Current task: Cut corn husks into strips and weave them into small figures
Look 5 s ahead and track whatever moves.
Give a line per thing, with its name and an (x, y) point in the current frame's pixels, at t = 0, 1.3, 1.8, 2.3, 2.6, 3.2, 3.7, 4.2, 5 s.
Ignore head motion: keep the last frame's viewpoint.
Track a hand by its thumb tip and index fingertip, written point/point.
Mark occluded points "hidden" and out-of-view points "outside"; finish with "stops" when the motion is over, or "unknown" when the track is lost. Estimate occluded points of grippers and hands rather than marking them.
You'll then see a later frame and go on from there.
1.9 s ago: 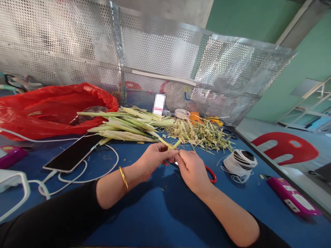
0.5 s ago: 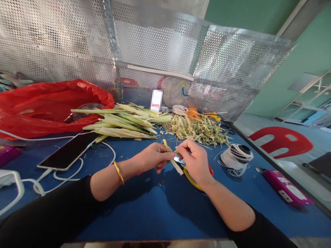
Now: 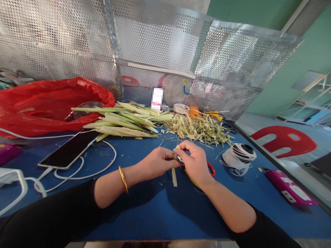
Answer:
small woven corn husk figure: (174, 164) (171, 147) (171, 148) (171, 148) (169, 149) (170, 146) (175, 151) (176, 162) (173, 151)
left hand: (183, 164)/(178, 171) (175, 144)/(174, 151) (175, 146)/(173, 151) (173, 140)/(173, 151) (174, 145)/(169, 154) (175, 148)/(174, 150) (183, 154)/(179, 155) (183, 158)/(181, 161) (178, 147)/(178, 154)
right hand: (176, 149)/(179, 155) (180, 147)/(178, 151) (174, 150)/(173, 147) (174, 150)/(173, 150) (175, 149)/(172, 152) (176, 146)/(176, 144) (177, 145)/(180, 151) (174, 149)/(177, 152) (177, 144)/(176, 149)

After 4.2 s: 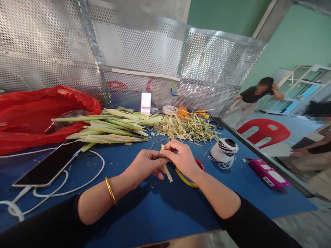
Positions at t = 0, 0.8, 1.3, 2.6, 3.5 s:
small woven corn husk figure: (165, 164) (163, 154) (165, 165) (163, 151) (163, 154)
left hand: (171, 160)/(171, 162) (166, 149)/(167, 156) (172, 162)/(170, 166) (164, 147)/(166, 152) (168, 154)/(166, 155)
right hand: (162, 151)/(165, 154) (165, 147)/(165, 151) (161, 152)/(162, 157) (166, 145)/(168, 150) (165, 148)/(166, 152)

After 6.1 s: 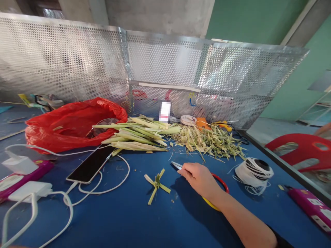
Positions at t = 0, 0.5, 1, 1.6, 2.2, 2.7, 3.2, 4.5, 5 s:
pale corn husk leaf: hidden hidden hidden (156, 104) (183, 175) (195, 171) (182, 153) (172, 164) (164, 156)
scissors with red and yellow handles: (199, 182) (199, 182) (199, 182) (199, 182) (199, 182) (199, 182) (199, 182) (200, 175) (217, 158)
right hand: (179, 170)/(188, 179) (178, 172)/(186, 180) (178, 171)/(184, 178) (179, 169)/(182, 175) (185, 163)/(186, 167) (189, 161)/(189, 166) (192, 160)/(196, 164) (208, 183)/(199, 168) (218, 158)/(207, 153)

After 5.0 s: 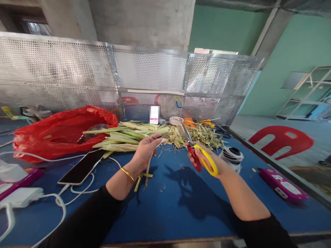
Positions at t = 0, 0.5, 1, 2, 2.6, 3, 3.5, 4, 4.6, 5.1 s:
pale corn husk leaf: (152, 153) (154, 152) (158, 154) (149, 136) (161, 140) (160, 139) (170, 158) (169, 167) (172, 157) (165, 152)
scissors with red and yellow handles: (194, 148) (192, 158) (191, 156) (183, 167) (187, 157) (192, 152) (189, 158) (182, 156) stops
left hand: (163, 139)/(162, 135) (167, 145)/(164, 136) (170, 150)/(170, 149) (145, 135)/(142, 135) (155, 141)/(153, 141) (154, 139)/(152, 139) (170, 147)/(167, 149) (172, 162)/(171, 152) (174, 156)/(177, 164) (170, 152)/(170, 158)
right hand: (194, 148)/(188, 146) (189, 158)/(184, 160) (186, 157)/(185, 161) (187, 150)/(169, 167) (187, 146)/(177, 156) (186, 146)/(184, 154) (188, 154)/(188, 150) (170, 152)/(174, 155) (174, 168)/(168, 173) (174, 165)/(171, 169)

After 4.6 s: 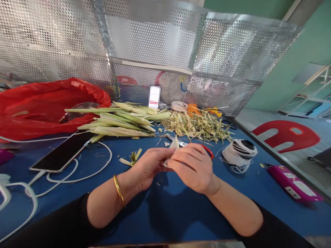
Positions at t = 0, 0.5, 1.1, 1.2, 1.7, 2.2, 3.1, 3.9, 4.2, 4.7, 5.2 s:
pale corn husk leaf: (173, 147) (164, 140) (160, 137) (160, 136) (169, 136) (173, 136) (165, 136) (165, 135) (168, 137) (175, 133) (174, 137)
left hand: (177, 146)/(179, 156) (171, 142)/(170, 148) (176, 147)/(174, 151) (177, 148)/(176, 152) (183, 152)/(180, 155) (179, 151)/(176, 151) (175, 148)/(171, 150) (175, 150)/(175, 151) (177, 149)/(175, 146) (176, 158)/(171, 135) (177, 156)/(175, 150)
right hand: (175, 162)/(168, 167) (174, 158)/(171, 162) (174, 150)/(176, 154) (174, 151)/(177, 154) (177, 150)/(179, 152) (174, 151)/(179, 148) (175, 150)/(174, 151) (175, 151)/(176, 154) (175, 151)/(178, 152) (176, 148)/(181, 148) (176, 148)/(180, 148)

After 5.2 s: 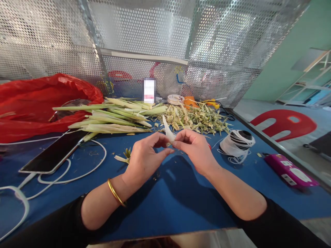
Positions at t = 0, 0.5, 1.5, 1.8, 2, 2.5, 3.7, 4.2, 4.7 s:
pale corn husk leaf: (169, 131) (167, 132) (160, 130) (161, 132) (162, 136) (162, 134) (167, 128) (161, 134) (163, 130)
left hand: (172, 150)/(170, 145) (172, 143)/(167, 143) (168, 146)/(165, 146) (167, 146)/(167, 146) (166, 148)/(166, 148) (168, 143)/(169, 145) (175, 145)/(172, 143) (169, 144)/(168, 143) (169, 142)/(168, 144)
right hand: (171, 143)/(176, 142) (172, 142)/(176, 142) (172, 145)/(168, 144) (172, 143)/(167, 140) (172, 144)/(167, 144) (172, 143)/(170, 146) (172, 143)/(176, 136) (172, 145)/(167, 140) (174, 142)/(171, 145)

